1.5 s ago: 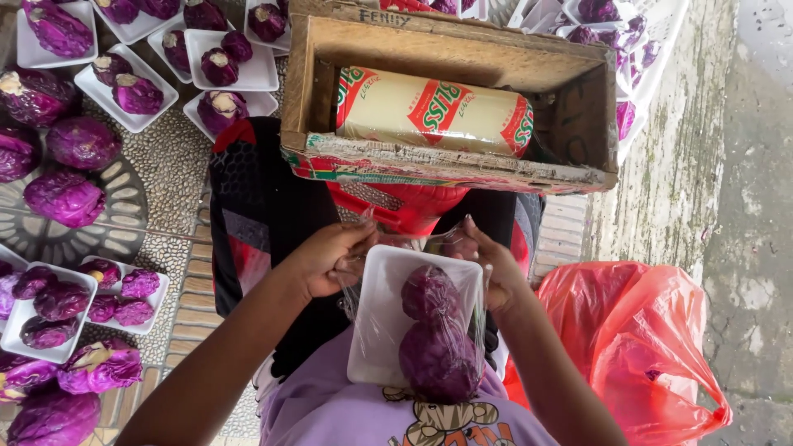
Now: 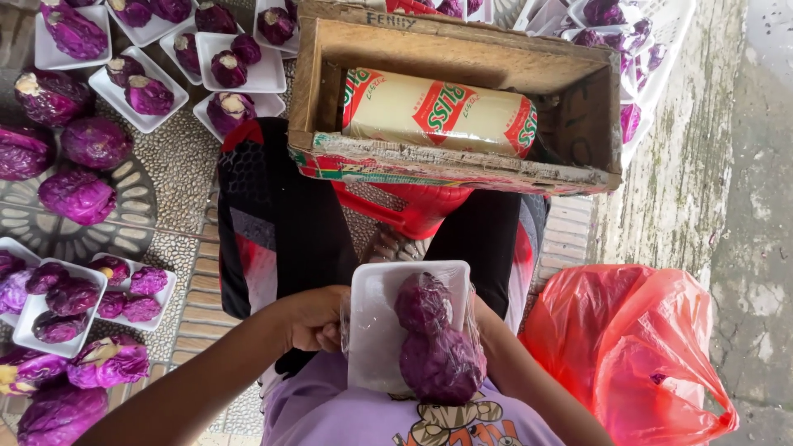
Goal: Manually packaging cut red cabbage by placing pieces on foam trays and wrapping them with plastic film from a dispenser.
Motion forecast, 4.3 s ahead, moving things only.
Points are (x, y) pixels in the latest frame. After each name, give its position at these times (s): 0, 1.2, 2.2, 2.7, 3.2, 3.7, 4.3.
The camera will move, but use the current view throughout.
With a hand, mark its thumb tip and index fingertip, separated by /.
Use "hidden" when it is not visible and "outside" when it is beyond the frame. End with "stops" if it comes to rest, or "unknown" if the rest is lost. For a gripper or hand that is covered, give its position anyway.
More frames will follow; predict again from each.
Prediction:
white foam tray with two red cabbages in plastic film: (410, 328) (410, 332) (369, 282) (427, 273) (435, 295) (433, 312) (432, 325)
left hand: (374, 318)/(361, 323) (356, 257)/(341, 261) (401, 266)/(386, 249) (372, 229)/(404, 234) (385, 246)/(439, 279) (377, 268)/(426, 277) (374, 309)/(424, 298)
right hand: (430, 268)/(424, 277) (431, 308)/(422, 310) (477, 257)/(453, 258) (502, 219)/(473, 227) (462, 201)/(443, 215) (432, 219)/(413, 218) (493, 247)/(458, 276)

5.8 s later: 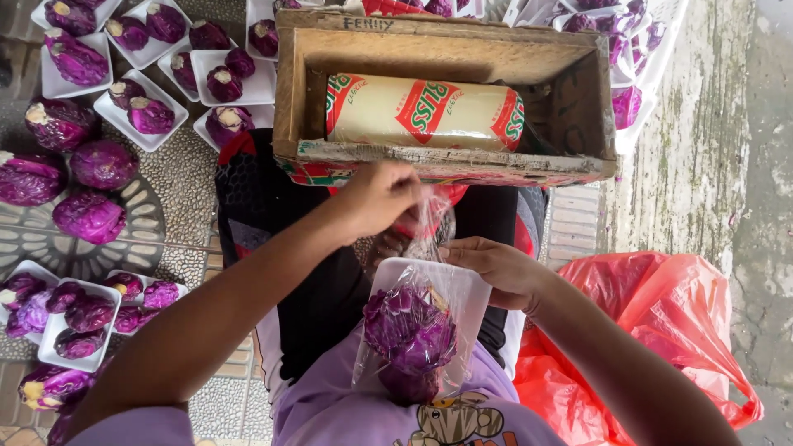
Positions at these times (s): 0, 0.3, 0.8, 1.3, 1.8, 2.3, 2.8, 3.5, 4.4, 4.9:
left hand: (427, 189)/(424, 205) (403, 148)/(395, 156) (406, 265)/(385, 265) (369, 222)/(371, 235) (360, 223)/(351, 237) (368, 220)/(365, 248) (395, 237)/(397, 252) (392, 237)/(394, 255) (379, 236)/(384, 255) (377, 237)/(384, 253)
right hand: (434, 255)/(427, 265) (442, 255)/(435, 268) (422, 251)/(413, 268) (431, 252)/(421, 267) (435, 252)/(426, 267) (435, 253)/(425, 270) (428, 252)/(418, 270) (496, 212)/(494, 250) (488, 259)/(492, 284) (439, 236)/(439, 257)

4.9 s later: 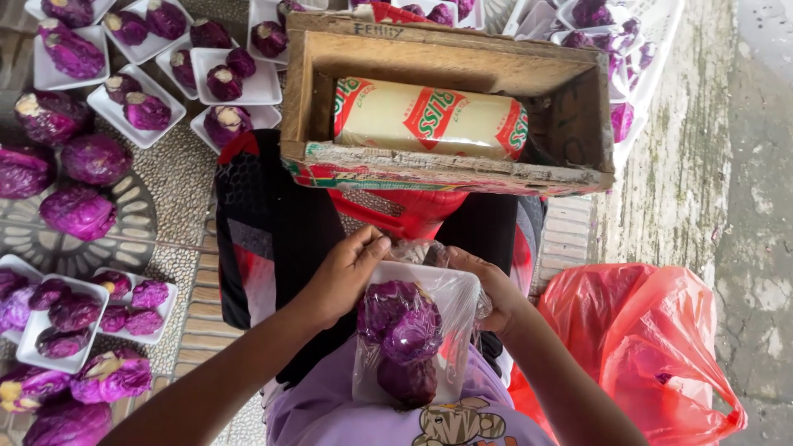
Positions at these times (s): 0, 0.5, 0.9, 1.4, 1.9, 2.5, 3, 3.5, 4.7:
white foam tray with two red cabbages in plastic film: (415, 332) (422, 329) (425, 330) (422, 328) (419, 326) (423, 331) (423, 331) (417, 327) (364, 295)
left hand: (381, 242)/(387, 258) (371, 209)/(379, 223) (382, 245)/(365, 270) (376, 261)/(367, 272) (384, 281)/(372, 294) (405, 306)/(402, 296) (413, 332)/(411, 325) (400, 347)/(412, 331) (369, 215)/(380, 243)
right hand: (443, 242)/(443, 264) (455, 253)/(461, 276) (456, 251)/(468, 278) (456, 258)/(457, 277) (451, 273)/(455, 283) (483, 293)/(473, 299) (490, 312)/(467, 315) (477, 287)/(439, 288) (469, 281)/(436, 273)

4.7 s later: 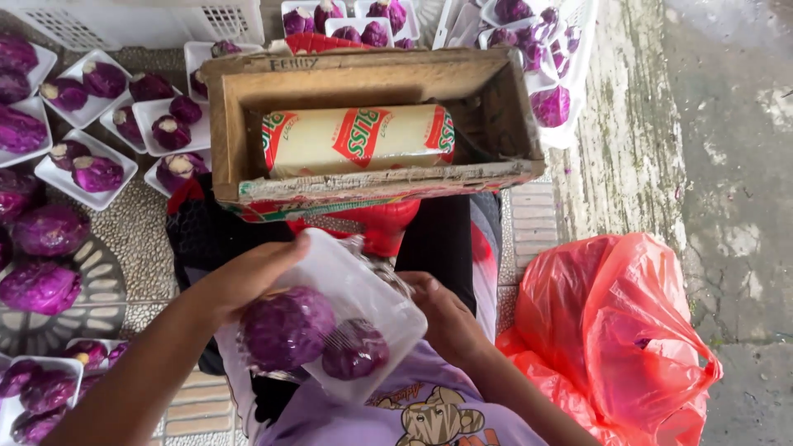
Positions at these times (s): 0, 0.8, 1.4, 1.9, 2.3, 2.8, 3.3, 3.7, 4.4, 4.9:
white foam tray with two red cabbages in plastic film: (325, 317) (403, 320) (381, 348) (381, 348) (380, 348) (377, 352) (379, 346) (382, 347) (381, 351) (371, 352)
left hand: (311, 239)/(331, 263) (367, 298)/(379, 308) (365, 283)/(364, 287) (381, 270)/(378, 267) (367, 270)/(366, 267) (351, 266)/(350, 262) (354, 262)/(354, 257) (350, 274)/(352, 264) (344, 270)/(344, 265) (356, 291)/(328, 317)
right hand: (429, 284)/(397, 282) (426, 243)/(426, 265) (386, 270)/(404, 299) (391, 270)/(397, 302) (395, 271)/(380, 286) (374, 257)/(361, 286) (373, 286)/(366, 289) (386, 299)/(369, 297) (403, 313)/(372, 306) (390, 313)/(369, 298)

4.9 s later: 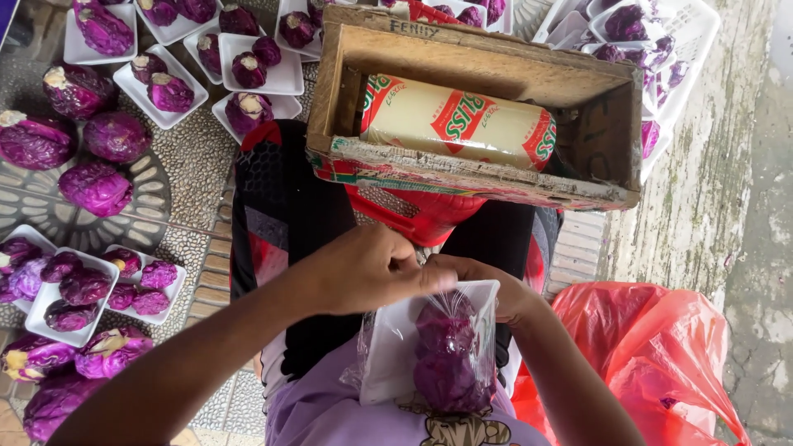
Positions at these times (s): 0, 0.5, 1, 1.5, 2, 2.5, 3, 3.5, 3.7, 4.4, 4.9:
white foam tray with two red cabbages in plastic film: (429, 343) (422, 342) (425, 344) (424, 350) (422, 346) (411, 337) (399, 312) (436, 299) (425, 317) (429, 328) (432, 331)
left hand: (438, 281)/(398, 297) (424, 269)/(379, 292) (415, 272)/(388, 291) (409, 275)/(415, 271) (380, 266)/(375, 267) (374, 266)/(374, 259) (344, 253)/(364, 250) (363, 312)/(372, 279) (380, 277)/(395, 258) (440, 283)/(436, 284) (442, 272)/(438, 272)
right hand: (452, 310)/(427, 288) (460, 285)/(454, 290) (483, 262)/(473, 270) (479, 285)/(470, 290) (466, 280)/(469, 291) (449, 263)/(453, 272) (499, 230)/(459, 214) (511, 258)/(469, 253) (496, 265)/(453, 268) (517, 278)/(468, 257) (478, 305)/(463, 301)

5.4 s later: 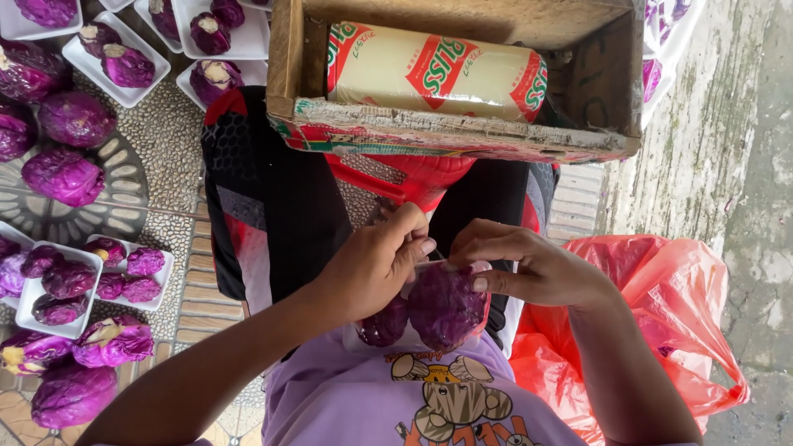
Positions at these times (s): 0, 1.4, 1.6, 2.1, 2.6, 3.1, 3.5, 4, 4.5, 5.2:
left hand: (426, 242)/(421, 242) (415, 231)/(412, 233) (412, 227)/(409, 232) (418, 217)/(417, 229) (402, 220)/(401, 222) (385, 216)/(385, 224) (389, 228)/(382, 239) (392, 262)/(382, 270) (383, 272)/(384, 281) (353, 277)/(386, 271)
right hand: (468, 284)/(447, 276) (463, 289)/(445, 278) (462, 268)/(453, 261) (467, 219)/(462, 223) (474, 232)/(462, 239) (471, 233)/(471, 245) (458, 240)/(468, 249) (449, 269)/(450, 268) (499, 277)/(436, 277) (488, 261)/(448, 267)

